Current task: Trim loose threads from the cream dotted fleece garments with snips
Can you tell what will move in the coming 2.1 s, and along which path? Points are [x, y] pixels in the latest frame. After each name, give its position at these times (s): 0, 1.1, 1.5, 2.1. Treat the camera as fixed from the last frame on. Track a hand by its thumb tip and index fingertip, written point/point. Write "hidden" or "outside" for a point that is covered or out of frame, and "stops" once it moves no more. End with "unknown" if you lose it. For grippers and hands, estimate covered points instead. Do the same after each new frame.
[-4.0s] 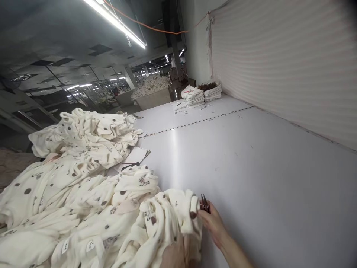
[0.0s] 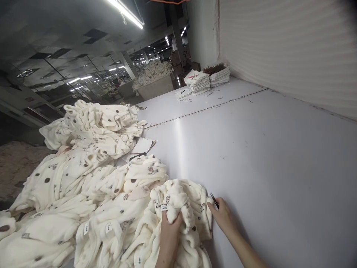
black thread snips: [215, 201] [205, 198] [201, 202] [196, 206]
cream dotted fleece garment: [177, 220] [175, 210] [173, 211] [173, 214]
left hand: [180, 209]/[173, 201] [189, 207]/[193, 199] [182, 205]/[189, 198] [183, 204]/[188, 198]
right hand: [207, 202]/[209, 203] [202, 196]/[200, 190] [195, 203]/[194, 202] [192, 205]/[190, 207]

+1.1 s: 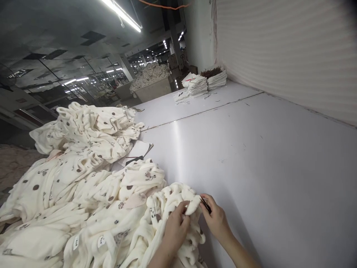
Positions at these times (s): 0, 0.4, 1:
black thread snips: [205, 205] [201, 210] [195, 214]
left hand: [188, 215]/[193, 206] [181, 214]/[188, 206] [182, 213]/[187, 206]
right hand: [202, 203]/[199, 197] [195, 211]/[193, 209] [191, 213]/[189, 216]

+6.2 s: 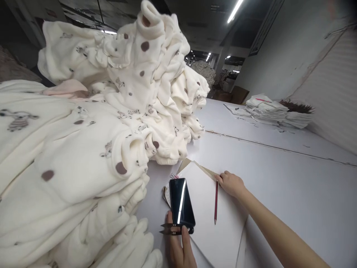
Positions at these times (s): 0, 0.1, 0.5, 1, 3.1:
black thread snips: hidden hidden [197, 214] [170, 201] [198, 256]
red pencil: [216, 201] [216, 209] [219, 219] [228, 203] [192, 181]
black smartphone: hidden hidden [181, 202] [176, 196] [170, 211]
right hand: [216, 177]/[221, 180] [220, 191]/[223, 191] [225, 226]/[215, 215] [220, 203]/[220, 202] [183, 186]/[183, 190]

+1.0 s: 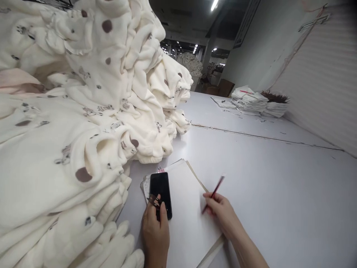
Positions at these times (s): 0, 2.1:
black thread snips: [155, 201] [184, 251]
red pencil: [213, 194] [177, 177]
black smartphone: [160, 195] [155, 212]
left hand: [163, 204]/[159, 195] [181, 262]/[183, 264]
right hand: [205, 196]/[205, 195] [168, 184]/[168, 187]

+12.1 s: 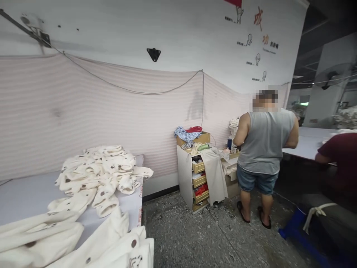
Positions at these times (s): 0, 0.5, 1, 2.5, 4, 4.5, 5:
cream dotted fleece bundle with pink tie: [78, 242] [78, 242] outside outside outside outside outside

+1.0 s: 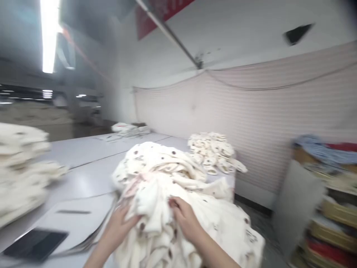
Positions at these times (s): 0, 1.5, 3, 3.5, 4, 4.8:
black thread snips: hidden [192, 205] [175, 209] [178, 199] [181, 190] [190, 200]
cream dotted fleece bundle with pink tie: [176, 205] [181, 210] [178, 210] [169, 170] [171, 193] [181, 212]
left hand: [139, 215]/[135, 208] [163, 199]/[167, 189] [155, 210]/[158, 207] unknown
right hand: [174, 205]/[171, 201] [182, 204]/[183, 197] [173, 210]/[170, 204] unknown

